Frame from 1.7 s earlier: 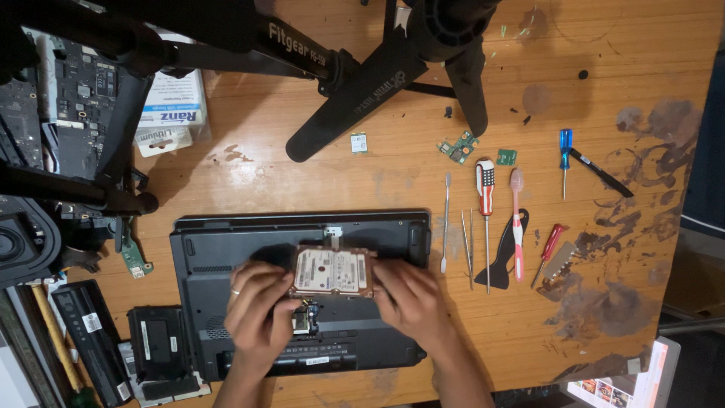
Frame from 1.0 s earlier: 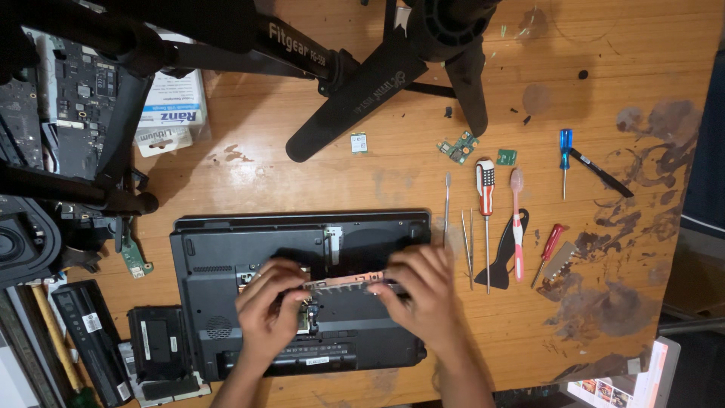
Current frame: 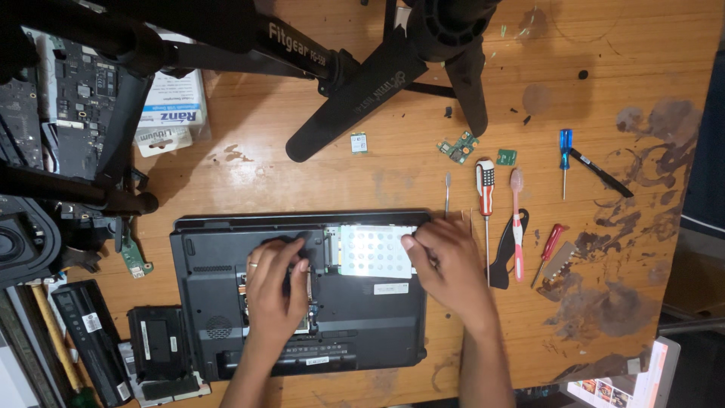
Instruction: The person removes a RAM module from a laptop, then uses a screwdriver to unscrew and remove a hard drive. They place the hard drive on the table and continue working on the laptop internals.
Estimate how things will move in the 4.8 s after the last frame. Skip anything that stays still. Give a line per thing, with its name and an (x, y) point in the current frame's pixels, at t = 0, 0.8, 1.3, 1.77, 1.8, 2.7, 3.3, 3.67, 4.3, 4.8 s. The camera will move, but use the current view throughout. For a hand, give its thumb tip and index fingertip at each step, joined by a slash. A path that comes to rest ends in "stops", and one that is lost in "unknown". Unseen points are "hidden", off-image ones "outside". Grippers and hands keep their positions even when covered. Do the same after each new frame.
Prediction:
left hand: (302, 261)/(300, 244) (308, 261)/(303, 242) (310, 261)/(304, 241) (311, 261)/(304, 241) (311, 261)/(304, 241) (313, 261)/(307, 242) (314, 260)/(308, 241) (314, 260)/(308, 241) (315, 261)/(309, 241) (343, 274)/(333, 239)
right hand: (405, 237)/(426, 254) (403, 237)/(415, 257) (394, 237)/(407, 257) (394, 237)/(406, 253) (393, 235)/(406, 253) (375, 262)/(414, 256) (388, 246)/(407, 257) (392, 240)/(404, 255) (395, 237)/(406, 253) (387, 243)/(410, 254)

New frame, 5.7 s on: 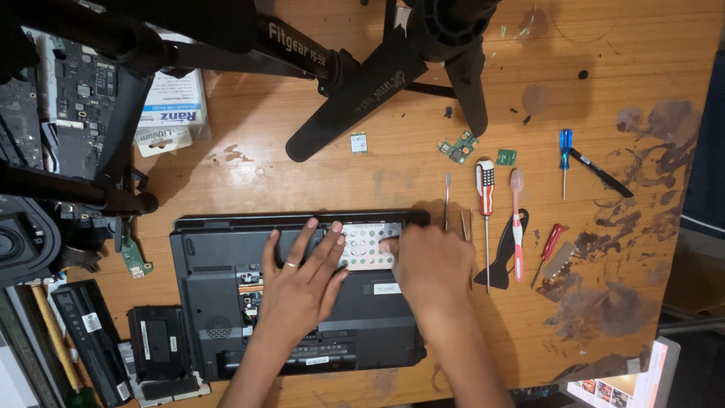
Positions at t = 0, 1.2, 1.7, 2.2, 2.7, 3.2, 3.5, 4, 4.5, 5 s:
left hand: (345, 273)/(340, 241) (290, 254)/(283, 215) (302, 248)/(293, 217) (307, 250)/(302, 218) (308, 251)/(304, 220) (314, 258)/(312, 221) (312, 260)/(310, 220) (313, 255)/(309, 221) (286, 261)/(291, 236) (257, 348)/(257, 325)
right hand: (386, 243)/(409, 256) (388, 247)/(412, 249) (360, 245)/(401, 256) (351, 245)/(402, 251) (347, 244)/(399, 245) (349, 243)/(401, 256) (348, 244)/(400, 253) (406, 239)/(415, 232) stops

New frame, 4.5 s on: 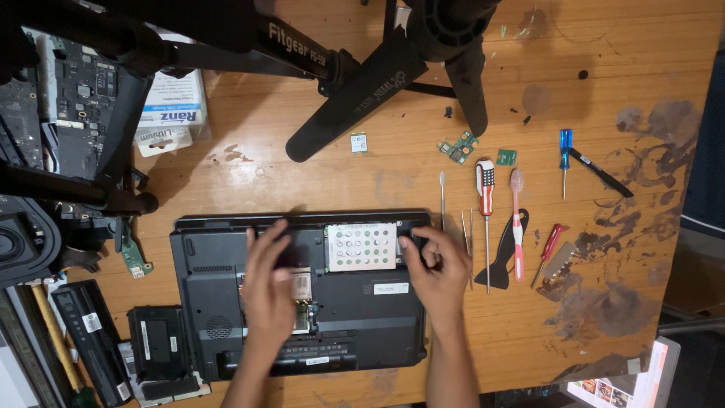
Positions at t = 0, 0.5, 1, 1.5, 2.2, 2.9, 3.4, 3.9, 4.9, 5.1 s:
left hand: (286, 260)/(292, 236) (257, 348)/(258, 325) (318, 357)/(299, 311) (289, 377)/(268, 333) (280, 356)/(249, 341) (322, 339)/(308, 304) (324, 339)/(316, 308) (321, 337)/(316, 305) (320, 335)/(311, 300) (319, 334)/(310, 301)
right hand: (404, 240)/(418, 231) (404, 238)/(416, 231) (405, 239)/(415, 231) (423, 246)/(429, 238) (422, 283)/(432, 256) (428, 288)/(430, 261) (428, 288)/(429, 264) (412, 337)/(425, 313) (443, 335)/(427, 318) (439, 334)/(425, 318)

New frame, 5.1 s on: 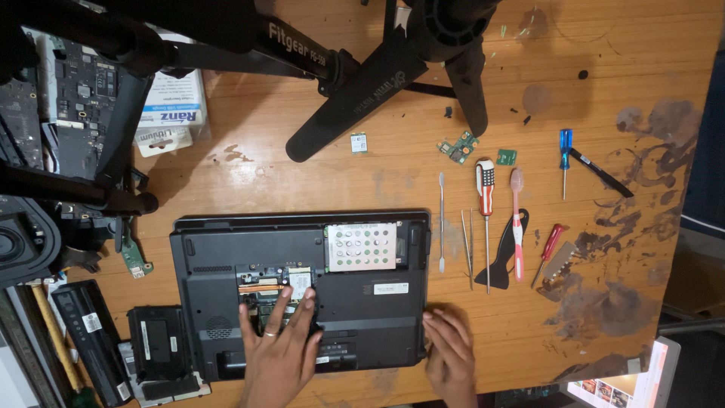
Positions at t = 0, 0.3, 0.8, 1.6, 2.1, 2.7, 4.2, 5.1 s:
screwdriver with stars-and-stripes handle: (486, 207) (486, 207) (486, 207) (485, 211) (466, 390) (327, 383) (326, 395) (345, 394)
pink and white toothbrush: (518, 224) (518, 224) (518, 224) (501, 236) (498, 241) stops
left hand: (319, 334)/(310, 301) (319, 335)/(309, 301) (320, 335)/(308, 300) (319, 335)/(306, 299) (319, 335)/(305, 299) (321, 335)/(303, 307) (339, 333)/(332, 327) (344, 333)/(337, 318)
right hand: (439, 335)/(425, 318) (449, 336)/(441, 320) (479, 296)/(485, 289) (484, 256)/(487, 256) (419, 366)/(403, 361) (331, 354)/(331, 343) (330, 388)/(327, 367) (332, 374)/(331, 363)

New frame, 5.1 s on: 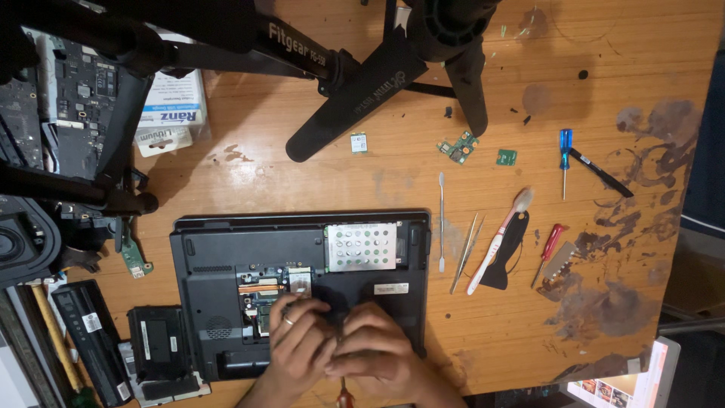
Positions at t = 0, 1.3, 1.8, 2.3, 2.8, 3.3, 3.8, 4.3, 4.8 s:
screwdriver with stars-and-stripes handle: (344, 396) (167, 379) (297, 339) (554, 305) (554, 272) stops
thin metal pry tool: (442, 222) (442, 222) (442, 222) (442, 222) (442, 222) (466, 274) (482, 361) (459, 353) (499, 346)
left hand: (344, 334)/(337, 319) (279, 349)/(285, 343) (299, 369)/(298, 371) (366, 377)/(349, 373) (349, 348)/(342, 341) (347, 343)/(343, 332) (353, 342)/(346, 330) stops
right hand: (332, 375)/(330, 364) (382, 330)/(377, 319) (416, 337)/(424, 313) (537, 319)/(537, 316) (477, 265)/(491, 263) (460, 283)/(470, 265) (445, 336)/(454, 330) (434, 335)/(448, 329) (473, 329)/(479, 317)

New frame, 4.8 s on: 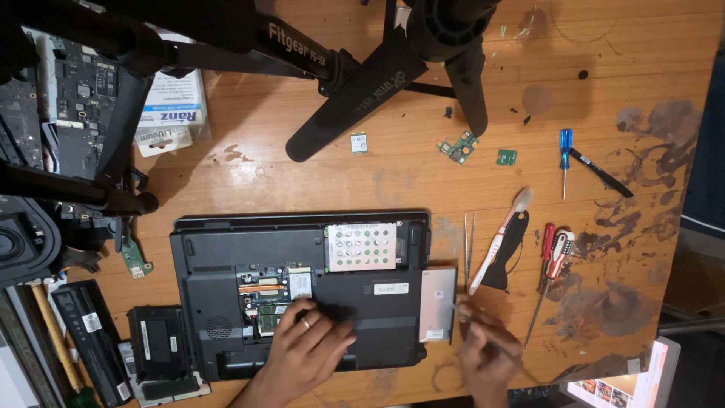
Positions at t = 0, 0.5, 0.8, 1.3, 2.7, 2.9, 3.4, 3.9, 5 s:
thin metal pry tool: (498, 346) (465, 309) (495, 302) hidden (400, 376) (395, 375) (393, 375) (399, 374) (401, 378)
silver optical drive: (437, 304) (438, 305) (453, 304) (524, 379) (335, 322) (335, 324) (335, 325) (337, 327) (339, 331)
left hand: (352, 341)/(346, 326) (352, 339)/(346, 326) (350, 339)/(344, 325) (359, 381)/(358, 349) (308, 343)/(314, 320) (309, 345)/(315, 321) (309, 346)/(312, 321) (311, 349)/(314, 323) (316, 350)/(320, 324)
right hand: (472, 328)/(478, 317) (445, 320)/(446, 316) (475, 318)/(474, 316) (538, 344)/(533, 336) (368, 354)/(377, 354) (364, 354)/(371, 353) (360, 355)/(371, 355) (364, 350)/(374, 351) (363, 360)/(368, 356)

